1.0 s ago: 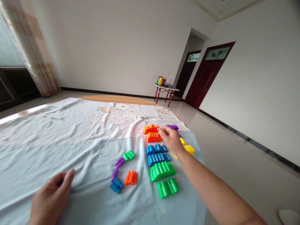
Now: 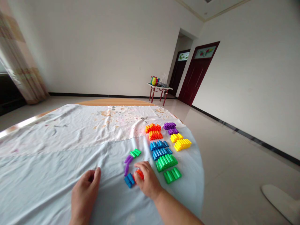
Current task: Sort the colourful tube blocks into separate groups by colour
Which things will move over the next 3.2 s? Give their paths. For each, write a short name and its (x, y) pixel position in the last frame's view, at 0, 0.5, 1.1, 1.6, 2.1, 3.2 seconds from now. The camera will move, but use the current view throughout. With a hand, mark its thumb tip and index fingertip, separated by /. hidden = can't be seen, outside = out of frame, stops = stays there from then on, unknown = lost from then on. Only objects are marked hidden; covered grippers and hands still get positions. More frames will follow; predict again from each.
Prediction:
left hand: (101, 170)/(99, 178) (103, 170)/(100, 178) (109, 165)/(104, 177) (103, 163)/(100, 175) (103, 162)/(100, 174) (107, 167)/(106, 168)
right hand: (136, 173)/(134, 166) (134, 175)/(132, 168) (133, 175)/(131, 169) (142, 184)/(132, 170) (137, 179)/(132, 165) (136, 178)/(132, 165)

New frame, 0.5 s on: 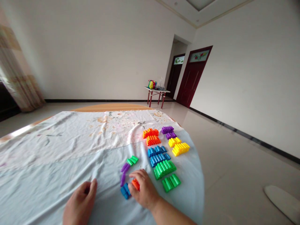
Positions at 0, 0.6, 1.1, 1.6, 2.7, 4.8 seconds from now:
left hand: (98, 182)/(95, 191) (105, 177)/(100, 190) (99, 174)/(95, 187) (98, 174)/(94, 187) (102, 178)/(102, 179) unknown
right hand: (131, 186)/(129, 178) (130, 186)/(128, 179) (139, 195)/(129, 180) (134, 190)/(129, 175) (133, 189)/(130, 175) (159, 128)/(154, 125)

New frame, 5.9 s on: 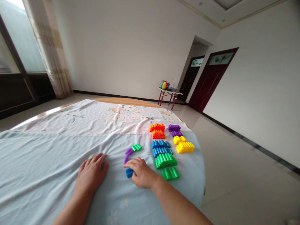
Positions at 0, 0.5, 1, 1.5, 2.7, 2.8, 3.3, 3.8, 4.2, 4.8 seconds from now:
small bunch of blue tube blocks: (129, 173) (130, 172) (142, 155) (170, 147) hidden hidden hidden hidden hidden hidden
pair of green tube blocks: (138, 147) (138, 147) (138, 147) (138, 147) (137, 150) (137, 150) (137, 158) (136, 163) (170, 160) (176, 148)
right hand: (133, 176)/(123, 168) (130, 178)/(126, 167) (142, 161)/(142, 149) (174, 150)/(169, 142) (138, 153)/(135, 147) (138, 154)/(135, 149) (139, 161)/(133, 155) (137, 168)/(133, 160) (172, 167)/(166, 155) (180, 154)/(175, 145)

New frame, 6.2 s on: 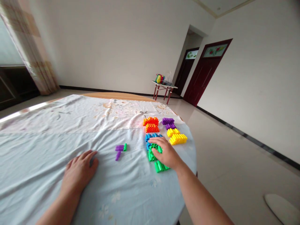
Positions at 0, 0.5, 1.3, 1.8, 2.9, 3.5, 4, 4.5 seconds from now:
left hand: (96, 158)/(96, 153) (96, 158)/(97, 153) (150, 151)/(150, 144) (153, 151)/(154, 146) (155, 157)/(155, 152) (155, 156)/(154, 152) stops
right hand: (155, 149)/(149, 142) (152, 139)/(153, 136) (152, 141)/(151, 136) (153, 141)/(151, 136) (161, 138)/(159, 132) (166, 147)/(164, 141) stops

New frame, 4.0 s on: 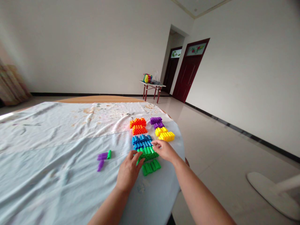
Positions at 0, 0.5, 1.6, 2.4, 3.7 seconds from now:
left hand: (142, 159)/(142, 154) (141, 159)/(142, 155) (142, 160)/(143, 156) (142, 161)/(142, 156) (73, 165)/(77, 162)
right hand: (154, 147)/(151, 143) (154, 148)/(151, 143) (153, 158)/(150, 146) (154, 157)/(150, 147) (105, 162)/(99, 158)

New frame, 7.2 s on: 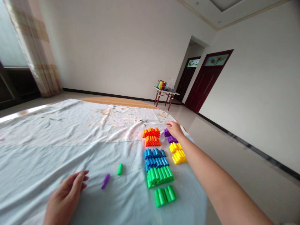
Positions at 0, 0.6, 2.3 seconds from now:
single purple tube block: (105, 181) (104, 186) (174, 136)
right hand: (167, 128)/(165, 125) (108, 187)/(98, 185) (175, 137)/(175, 136)

